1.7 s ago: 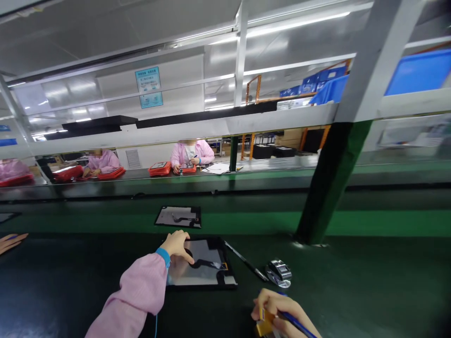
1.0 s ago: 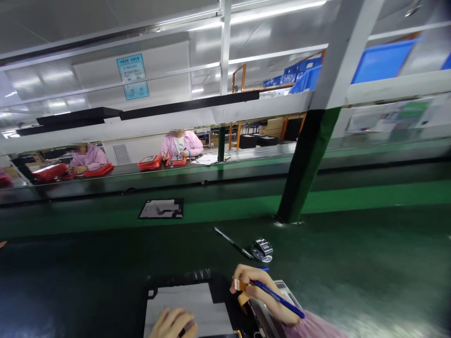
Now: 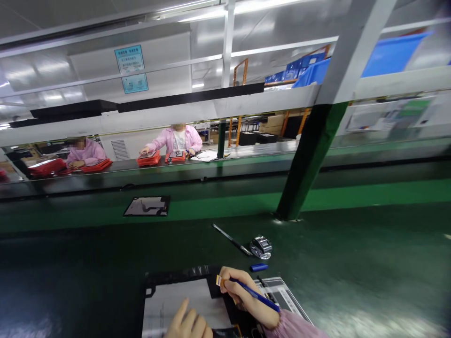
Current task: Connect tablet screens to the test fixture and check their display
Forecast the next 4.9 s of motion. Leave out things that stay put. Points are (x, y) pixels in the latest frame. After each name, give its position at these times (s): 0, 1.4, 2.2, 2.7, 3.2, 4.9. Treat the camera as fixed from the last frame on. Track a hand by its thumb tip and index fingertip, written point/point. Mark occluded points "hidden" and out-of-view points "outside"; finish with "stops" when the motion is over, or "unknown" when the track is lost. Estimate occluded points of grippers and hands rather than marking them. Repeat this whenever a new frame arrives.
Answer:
black-framed tablet screen: (185, 310) (185, 310) (185, 310) (189, 309) (193, 306) (188, 289)
blue pen: (256, 296) (252, 318) (261, 316) (281, 319) (279, 314) (266, 297)
orange ribbon cable: (221, 282) hidden hidden (233, 301) (233, 301) hidden
left hand: (198, 326)/(204, 331) (215, 312)/(210, 324) (213, 323)/(212, 312) unknown
right hand: (221, 278)/(226, 292) (219, 300)/(230, 311) (230, 296)/(224, 287) (263, 289)/(256, 280) (261, 284)/(257, 280) (233, 302)/(226, 247)

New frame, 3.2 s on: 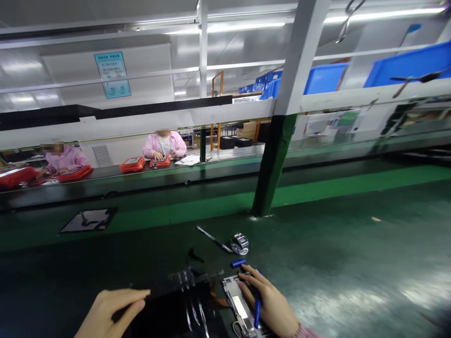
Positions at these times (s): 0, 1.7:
black-framed tablet screen: (176, 312) (172, 295)
blue pen: (257, 308) (244, 293)
left hand: (142, 295)/(150, 284) (127, 264)/(128, 252)
right hand: (241, 281)/(238, 277) (216, 303)/(208, 248)

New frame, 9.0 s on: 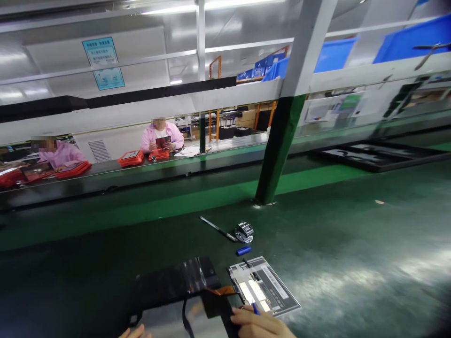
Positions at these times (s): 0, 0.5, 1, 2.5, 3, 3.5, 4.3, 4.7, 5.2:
black-framed tablet screen: hidden (185, 322) (190, 321) (176, 294) (154, 201) (126, 207) stops
black-framed tablet screen: (173, 280) (173, 280) (173, 280) (173, 280) (173, 280) (178, 292) (182, 299) stops
blue pen: hidden (267, 326) (266, 323) (275, 279) (275, 278) (275, 277) (272, 280) (245, 293) (247, 298)
orange ribbon cable: (221, 291) (216, 292) (217, 290) (238, 272) (238, 275) (239, 277) (234, 276) (209, 287) (213, 294)

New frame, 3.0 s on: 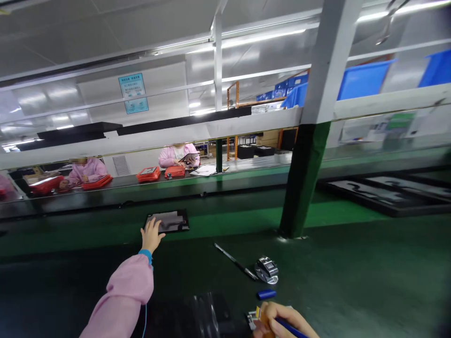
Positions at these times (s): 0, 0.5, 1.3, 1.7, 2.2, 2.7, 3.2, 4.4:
black-framed tablet screen: (168, 222) (142, 227) stops
black-framed tablet screen: (190, 317) (187, 330) outside stops
orange ribbon cable: (261, 324) (261, 328) (254, 324) (222, 330) outside outside outside hidden
left hand: (173, 238)/(172, 228) outside/(179, 294) outside/(189, 329) outside outside outside outside outside

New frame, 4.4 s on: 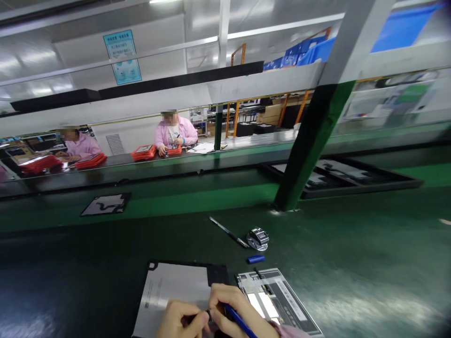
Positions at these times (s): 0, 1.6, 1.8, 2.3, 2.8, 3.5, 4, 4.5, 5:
black-framed tablet screen: (182, 300) (185, 291) (181, 280) (182, 277) (185, 277) (194, 285) (198, 270) (192, 272) (184, 268)
blue pen: (240, 322) (280, 308) (266, 303) (248, 308) (255, 306) (275, 298) (290, 301) (281, 295) (258, 308)
left hand: (210, 309)/outside (148, 285)/(144, 270) (137, 260)/(134, 246) (141, 266)/(140, 251) (140, 259)/(137, 241) (137, 261)/(136, 259) (139, 316)/(128, 278) (148, 292)/(154, 280) (144, 283)/(146, 277)
right hand: (209, 309)/(219, 323) (257, 279)/(252, 273) (242, 278)/(240, 250) (233, 292)/(233, 261) (229, 279)/(228, 251) (232, 259)/(235, 244) (248, 260)/(247, 262) (238, 262)/(236, 273) (221, 275)/(214, 258)

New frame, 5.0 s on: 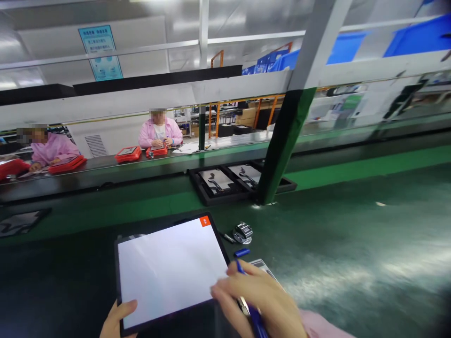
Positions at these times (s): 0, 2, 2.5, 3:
black-framed tablet screen: (175, 272) (180, 282) (179, 283) (178, 279)
blue pen: (252, 307) (250, 245) (253, 251) (265, 268)
left hand: (132, 295)/(134, 288) (130, 297)/(121, 282) (123, 282)/(124, 277) (118, 281)/(130, 287)
right hand: (213, 277)/(206, 261) (214, 213)/(216, 223) (215, 221)/(217, 229) (226, 239)/(222, 233)

